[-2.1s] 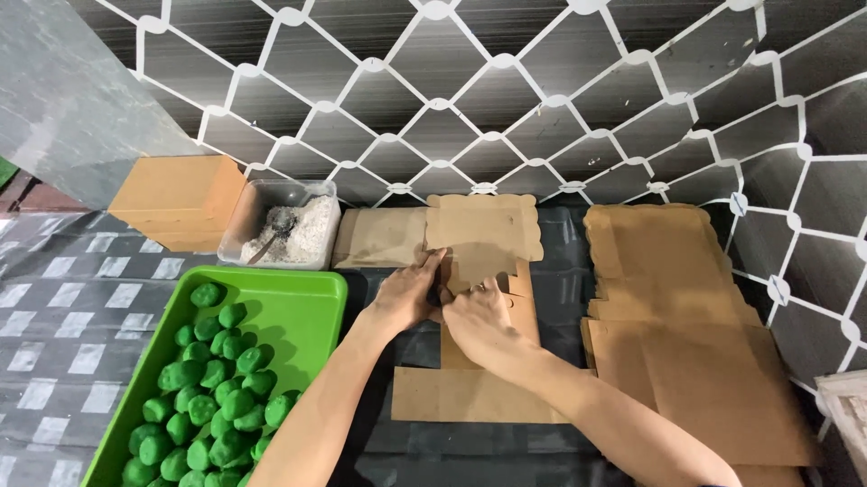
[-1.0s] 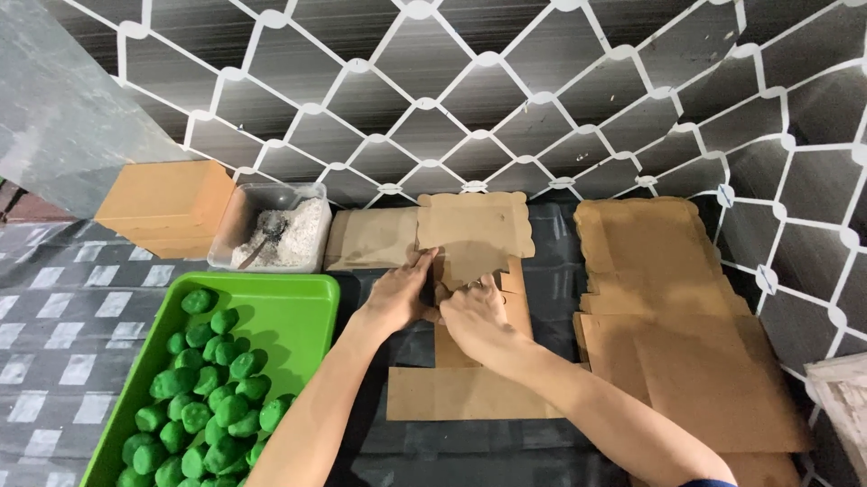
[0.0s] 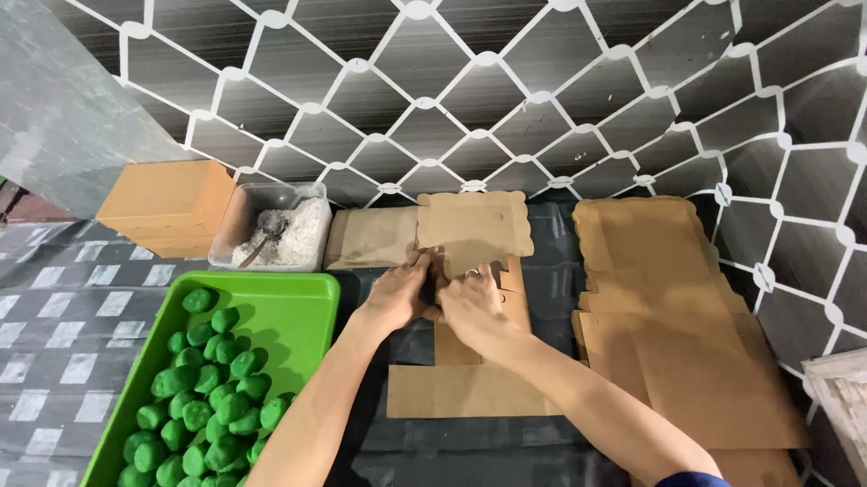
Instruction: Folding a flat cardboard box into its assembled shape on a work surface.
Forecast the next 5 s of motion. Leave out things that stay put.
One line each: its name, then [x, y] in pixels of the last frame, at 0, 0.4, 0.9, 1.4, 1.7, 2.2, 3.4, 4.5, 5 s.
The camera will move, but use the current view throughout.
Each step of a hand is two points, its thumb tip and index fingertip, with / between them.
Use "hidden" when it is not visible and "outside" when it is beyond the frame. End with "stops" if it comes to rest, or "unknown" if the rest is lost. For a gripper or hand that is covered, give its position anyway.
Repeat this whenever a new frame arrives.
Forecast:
left hand: [425, 309]/[432, 259] [439, 320]/[437, 256] [437, 320]/[435, 254] [429, 316]/[437, 256] [424, 308]/[432, 257] [426, 308]/[437, 254] [408, 304]/[431, 254] [436, 322]/[438, 254] [436, 324]/[437, 256]
right hand: [442, 323]/[455, 308] [443, 312]/[455, 306] [440, 322]/[456, 308] [453, 323]/[455, 312] [445, 325]/[452, 307] [445, 317]/[455, 307] [446, 336]/[459, 324] [459, 300]/[458, 303] [455, 306]/[458, 296]

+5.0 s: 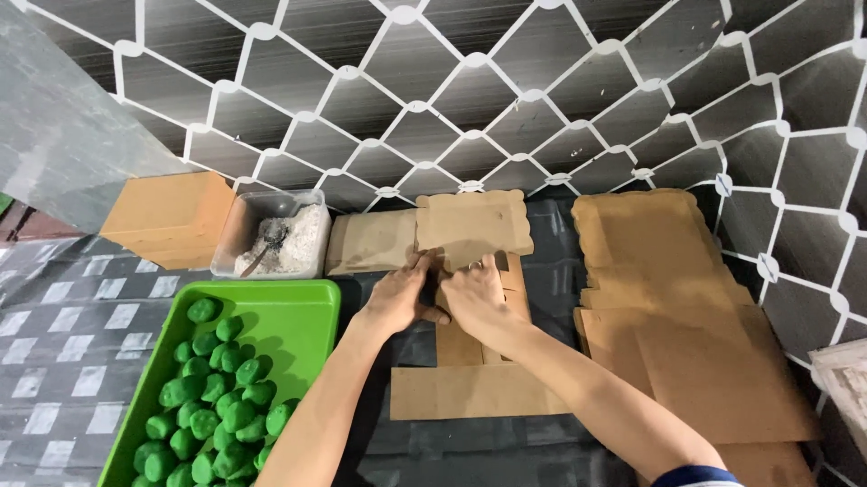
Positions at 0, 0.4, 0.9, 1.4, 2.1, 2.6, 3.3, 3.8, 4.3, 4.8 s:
left hand: [437, 322]/[436, 254] [423, 311]/[433, 252] [418, 309]/[431, 255] [431, 315]/[432, 257] [434, 315]/[433, 259] [433, 314]/[435, 255] [437, 319]/[434, 255] [438, 321]/[435, 255] [433, 317]/[436, 257] [442, 320]/[435, 255]
right hand: [456, 303]/[459, 293] [454, 324]/[460, 312] [462, 335]/[461, 329] [491, 275]/[482, 266] [460, 308]/[459, 308] [457, 320]/[452, 312] [453, 305]/[456, 305] [444, 311]/[449, 305] [445, 309]/[449, 306] [459, 316]/[452, 321]

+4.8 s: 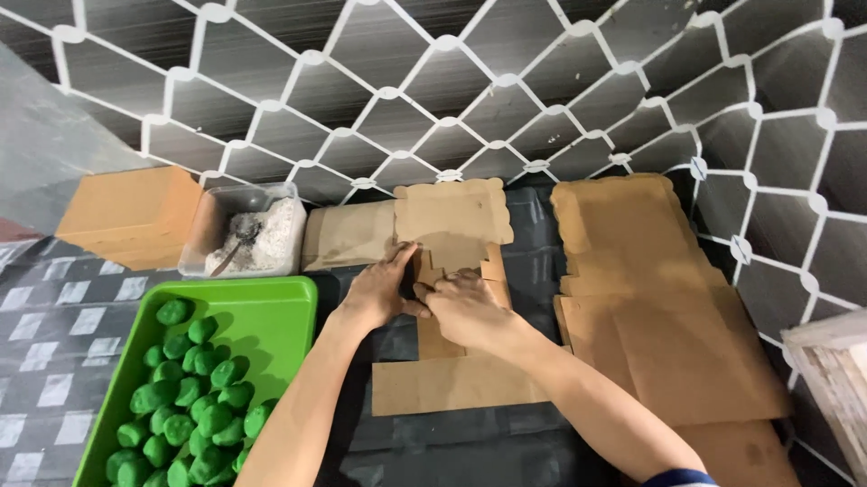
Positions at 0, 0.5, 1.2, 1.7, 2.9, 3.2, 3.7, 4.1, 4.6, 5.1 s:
flat brown cardboard box blank: [461, 299] [463, 297] [466, 297] [467, 299] [468, 315] [470, 305] [474, 333] stops
left hand: [423, 315]/[414, 249] [459, 304]/[450, 261] [454, 289]/[430, 281] [477, 300]/[450, 279] [436, 304]/[432, 297] [475, 339]/[527, 320] [472, 343]/[477, 307] [522, 371]/[510, 318] [501, 369]/[497, 305] [501, 366]/[491, 312]
right hand: [441, 310]/[434, 316] [474, 263]/[480, 264] [518, 250]/[501, 222] [523, 252]/[512, 218] [523, 248]/[512, 220] [521, 248]/[520, 242] [520, 252]/[500, 261] [497, 266]/[498, 258] [473, 255]/[482, 249] [421, 256]/[425, 254]

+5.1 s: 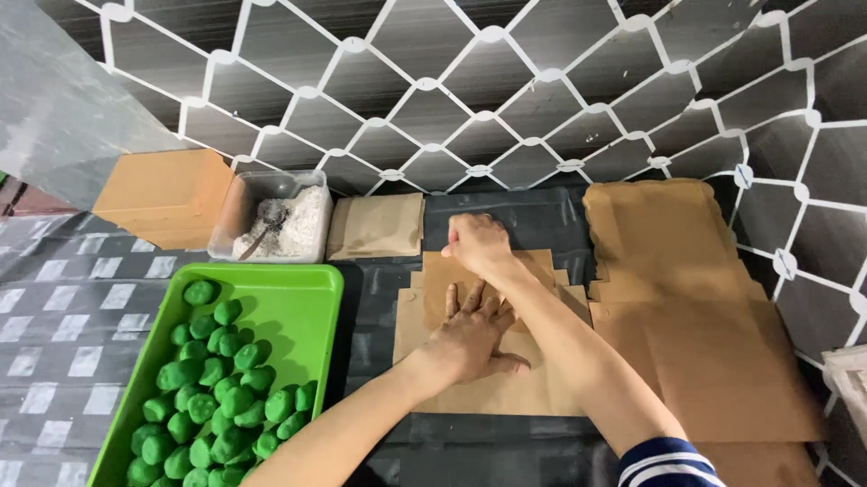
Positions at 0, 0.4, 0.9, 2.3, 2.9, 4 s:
right hand: [447, 251]/[451, 250] [518, 249]/[522, 246] [444, 252]/[448, 251] [442, 255]/[449, 256] [528, 249]/[531, 251] [527, 252]/[532, 249]

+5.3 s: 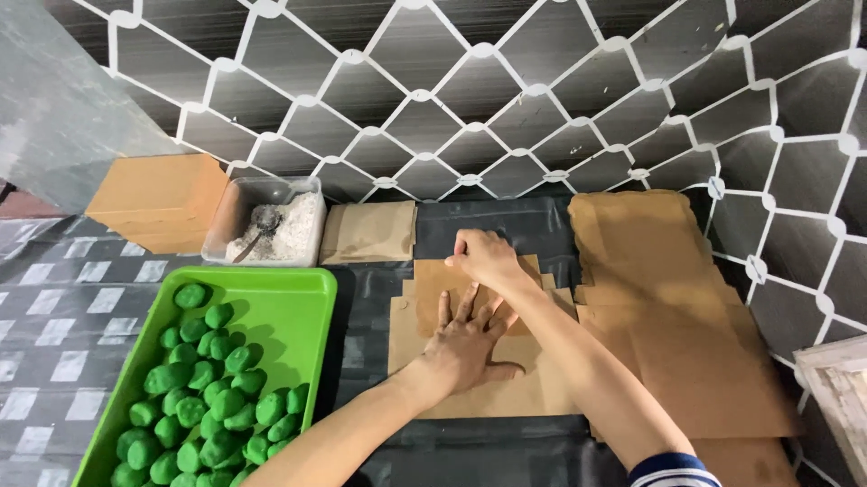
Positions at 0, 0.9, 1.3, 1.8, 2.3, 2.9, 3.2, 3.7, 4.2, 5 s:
right hand: [450, 259]/[457, 256] [512, 258]/[524, 255] [459, 262]/[478, 266] [453, 262]/[473, 268] [486, 258]/[504, 259] [470, 261]/[487, 260] [510, 258]/[526, 254] [425, 262]/[444, 255] [522, 258]/[535, 256] [468, 260]/[486, 263]

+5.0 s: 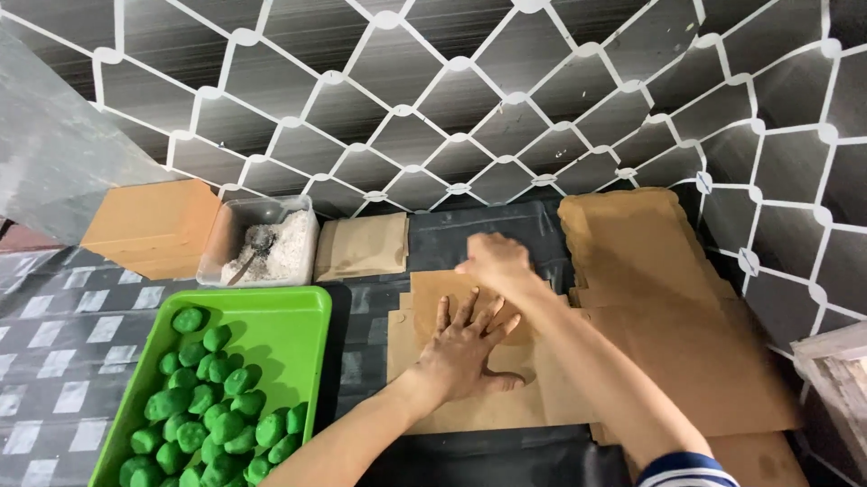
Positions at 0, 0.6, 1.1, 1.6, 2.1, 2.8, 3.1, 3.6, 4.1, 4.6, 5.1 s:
left hand: [524, 382]/[517, 315] [525, 383]/[518, 317] [520, 390]/[516, 325] [516, 389]/[517, 321] [522, 390]/[509, 328] [515, 389]/[514, 326] [515, 389]/[508, 329] [515, 388]/[517, 322] stops
right hand: [459, 270]/[477, 273] [466, 275]/[482, 276] [452, 276]/[465, 270] [500, 265]/[512, 263] [437, 273]/[448, 267] [491, 266]/[505, 263] [426, 273]/[438, 261] [509, 267]/[519, 265] [440, 270]/[451, 265] [484, 270]/[495, 265] [472, 269]/[482, 265]

